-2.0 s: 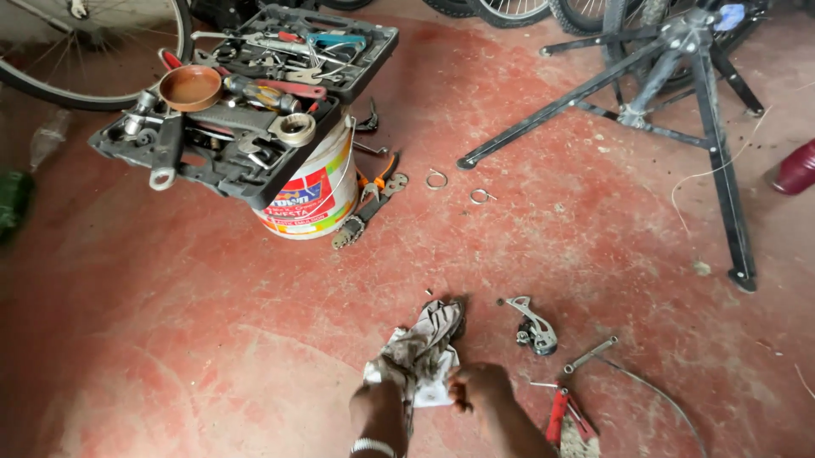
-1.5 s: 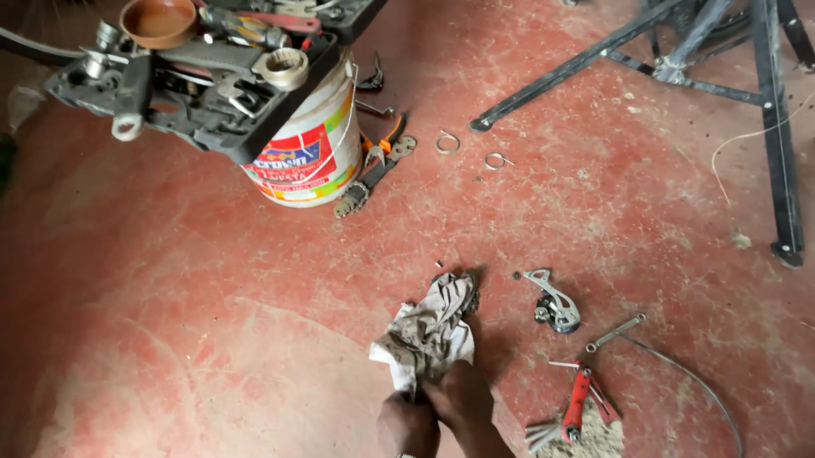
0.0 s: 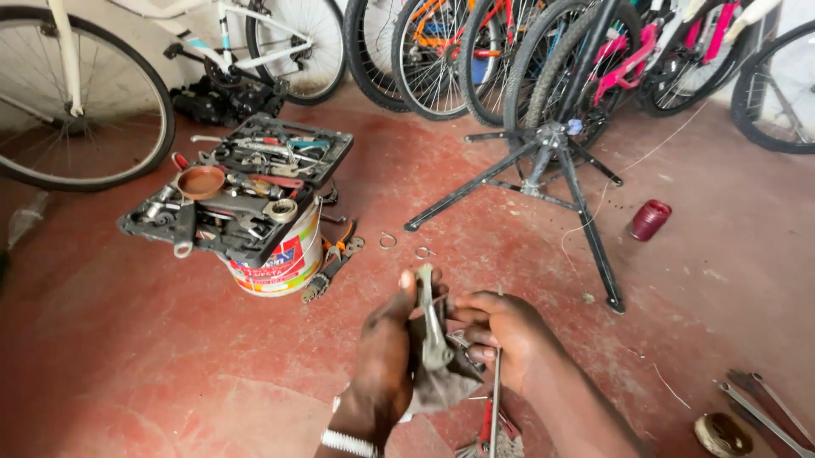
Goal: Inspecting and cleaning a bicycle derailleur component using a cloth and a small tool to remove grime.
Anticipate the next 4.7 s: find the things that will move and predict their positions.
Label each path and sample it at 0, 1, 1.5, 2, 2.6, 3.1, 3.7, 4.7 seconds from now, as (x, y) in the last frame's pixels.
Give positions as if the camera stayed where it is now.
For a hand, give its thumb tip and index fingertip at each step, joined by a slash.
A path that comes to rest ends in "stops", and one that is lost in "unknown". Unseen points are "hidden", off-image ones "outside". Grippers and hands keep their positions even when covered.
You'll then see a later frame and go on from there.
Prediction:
silver derailleur cage plate: (430, 318) (384, 284) (421, 314) (454, 302) (408, 284) (404, 283) (407, 274) (403, 272)
small grey cleaning cloth: (442, 373) (412, 339) (440, 375) (444, 372) (421, 357) (413, 347) (411, 364) (414, 352)
long thin screwdriver: (495, 388) (421, 321) (454, 265) (509, 259) (424, 277) (427, 301) (412, 295) (411, 285)
left hand: (404, 278)/(439, 280) (374, 282)/(393, 286) (439, 316)/(438, 311) (430, 296)/(458, 287) (410, 284)/(420, 260) (401, 294)/(406, 257) (407, 297)/(408, 252) (404, 286)/(405, 256)
right hand: (472, 298)/(463, 304) (462, 371)/(444, 351) (468, 301)/(457, 308) (489, 291)/(477, 304) (459, 319)/(438, 301) (440, 341)/(420, 293) (432, 332)/(408, 290) (437, 342)/(414, 285)

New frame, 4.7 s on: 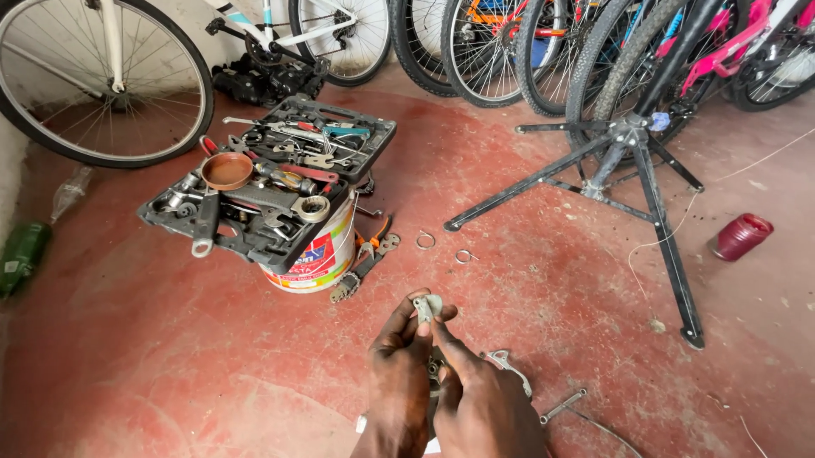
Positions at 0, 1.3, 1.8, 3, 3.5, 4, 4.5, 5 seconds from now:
long thin screwdriver: (434, 326) (435, 346) (436, 338) (437, 343) (436, 339) (435, 332) stops
left hand: (427, 327)/(428, 294) (421, 343)/(419, 292) (424, 339)/(420, 287) (420, 340)/(419, 287) (421, 333)/(424, 294) (418, 328)/(425, 295) (423, 326)/(434, 300) (420, 333)/(427, 299)
right hand: (459, 389)/(437, 326) (458, 395)/(436, 344) (459, 385)/(437, 335) (458, 382)/(437, 332) (457, 378)/(438, 328) (463, 384)/(440, 338) (452, 369)/(439, 327) (456, 383)/(437, 334)

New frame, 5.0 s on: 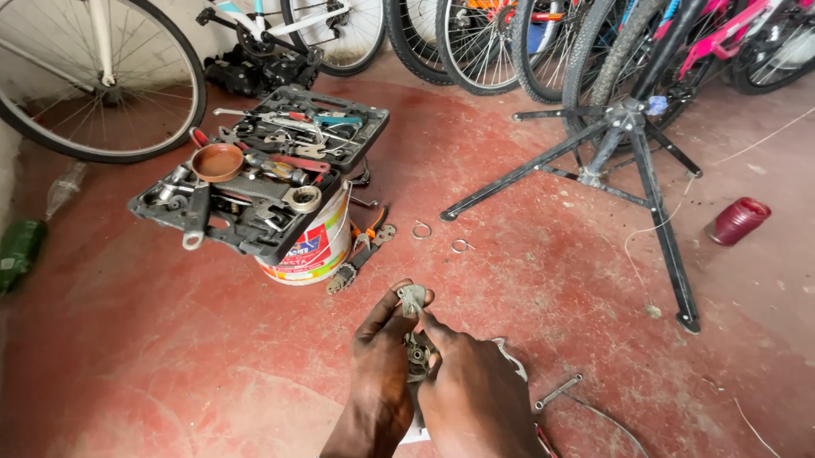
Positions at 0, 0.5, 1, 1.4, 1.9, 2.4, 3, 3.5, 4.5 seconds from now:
silver derailleur cage plate: (410, 303) (408, 303) (410, 302) (419, 299) (414, 297) (417, 302) (414, 297) (383, 274) (393, 266)
small grey cleaning cloth: (415, 392) (416, 392) (417, 403) (418, 363) (421, 390) (434, 374) (441, 389) (423, 365) (425, 326)
long thin screwdriver: (420, 316) (420, 318) (417, 313) (415, 309) (426, 323) (441, 296) (459, 298) (426, 305) (412, 319)
left hand: (408, 319)/(416, 286) (405, 315)/(408, 286) (408, 320)/(417, 288) (411, 313)/(425, 287) (409, 311)/(414, 280) (402, 295)/(419, 279) (411, 300)/(435, 281) (405, 302)/(415, 294) (398, 304)/(408, 286)
right hand: (445, 368)/(426, 320) (454, 387)/(422, 332) (451, 378)/(425, 317) (440, 361)/(419, 309) (444, 354)/(422, 312) (442, 327)/(434, 334) (451, 328)/(443, 325) (450, 346)/(430, 305) (429, 364)/(411, 307)

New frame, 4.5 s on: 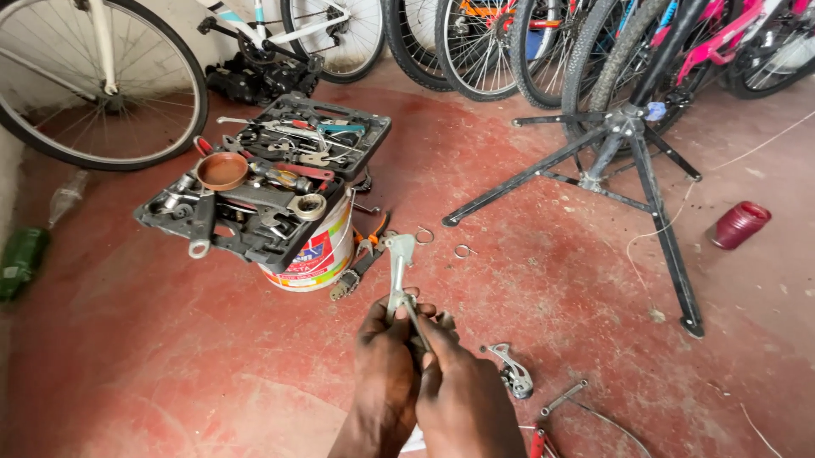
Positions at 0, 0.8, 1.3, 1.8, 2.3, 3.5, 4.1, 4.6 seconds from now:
silver derailleur cage plate: (399, 274) (399, 277) (399, 279) (406, 278) (421, 277) (438, 295) stops
small grey cleaning cloth: (430, 333) (431, 332) (434, 337) (440, 326) (432, 376) (429, 366) (428, 357) (431, 358)
long thin screwdriver: (418, 327) (417, 324) (420, 335) (423, 329) (434, 329) (436, 323) stops
left hand: (403, 311)/(413, 293) (398, 310)/(410, 301) (396, 311)/(410, 302) (402, 309)/(419, 302) (404, 306)/(415, 302) (415, 312)/(433, 287) (411, 306)/(425, 284) (413, 309)/(432, 290)
right hand: (435, 372)/(417, 315) (440, 374)/(423, 325) (448, 378)/(407, 341) (439, 368)/(422, 332) (453, 362)/(433, 325) (444, 348)/(431, 316) (454, 352)/(430, 319) (448, 343)/(430, 316)

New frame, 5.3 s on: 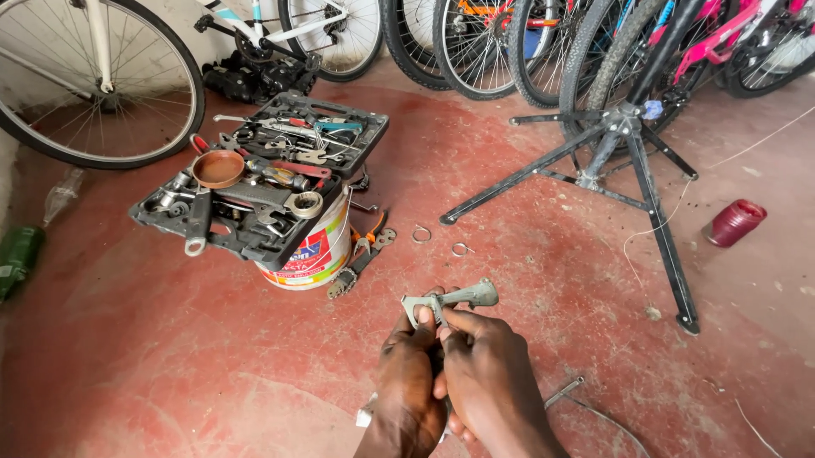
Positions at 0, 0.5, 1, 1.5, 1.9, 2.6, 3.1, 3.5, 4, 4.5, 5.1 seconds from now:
silver derailleur cage plate: (448, 299) (432, 298) (426, 316) (431, 318) (432, 312) (432, 316) (432, 323) (442, 316) (449, 318) (452, 327) (433, 319)
small grey cleaning cloth: (437, 363) (433, 360) (432, 365) (437, 365) (446, 391) (445, 395) (435, 397) (441, 389) (453, 398) (451, 403) (447, 387)
long thin screwdriver: (442, 321) (439, 315) (437, 314) (445, 315) (448, 307) (447, 308) (442, 312) (447, 320) (454, 314) (452, 311) (477, 328)
left hand: (420, 310)/(443, 298) (409, 301)/(415, 286) (392, 294)/(424, 271) (398, 294)/(428, 278) (429, 309)/(432, 275) (430, 311)/(454, 298) (433, 311)/(434, 297) (441, 319)/(445, 268) (451, 320)/(456, 274) (454, 328)/(462, 284) (422, 303)/(432, 276)
right hand: (455, 339)/(435, 321) (452, 336)/(433, 325) (452, 334)/(434, 325) (452, 341)/(449, 350) (455, 330)/(444, 337) (455, 333)/(447, 341) (453, 340)/(443, 341) (465, 350)/(451, 331) (470, 340)/(452, 333) (461, 335)/(453, 338) (467, 336)/(462, 357)

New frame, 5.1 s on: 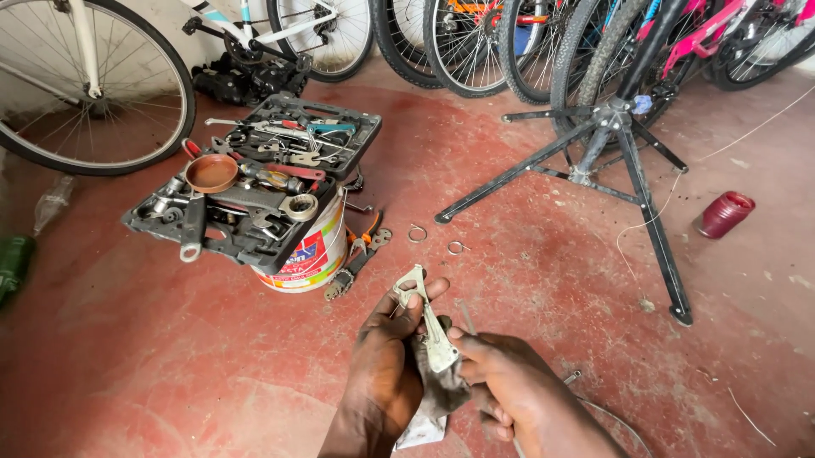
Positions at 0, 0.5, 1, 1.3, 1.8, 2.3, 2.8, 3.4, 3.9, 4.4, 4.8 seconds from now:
silver derailleur cage plate: (427, 318) (402, 304) (418, 311) (420, 312) (409, 308) (423, 306) (422, 315) (425, 307) (433, 306) (451, 318) (434, 310)
small grey cleaning cloth: (442, 385) (479, 330) (458, 379) (442, 387) (473, 356) (451, 361) (487, 379) (446, 376) (445, 376) (463, 377) (453, 364)
long thin screwdriver: (470, 326) (514, 327) (461, 327) (454, 315) (509, 303) (462, 294) (506, 300) (440, 307) (458, 342) (488, 333) (471, 331)
left hand: (415, 303)/(424, 275) (382, 294)/(387, 287) (425, 319)/(436, 311) (426, 323)/(425, 313) (390, 301)/(386, 308) (414, 304)/(425, 296) (402, 296)/(413, 282) (409, 299)/(439, 291) (413, 304)/(437, 296) (435, 319)/(460, 308) (414, 308)/(439, 297)
right hand: (461, 334)/(456, 355) (489, 318)/(476, 319) (448, 357)/(461, 364) (455, 341)/(463, 358) (483, 331)/(486, 350) (470, 348)/(454, 335) (484, 323)/(490, 331) (436, 346)/(440, 357) (431, 347)/(420, 336) (477, 317)/(454, 344) (447, 345)/(440, 335)

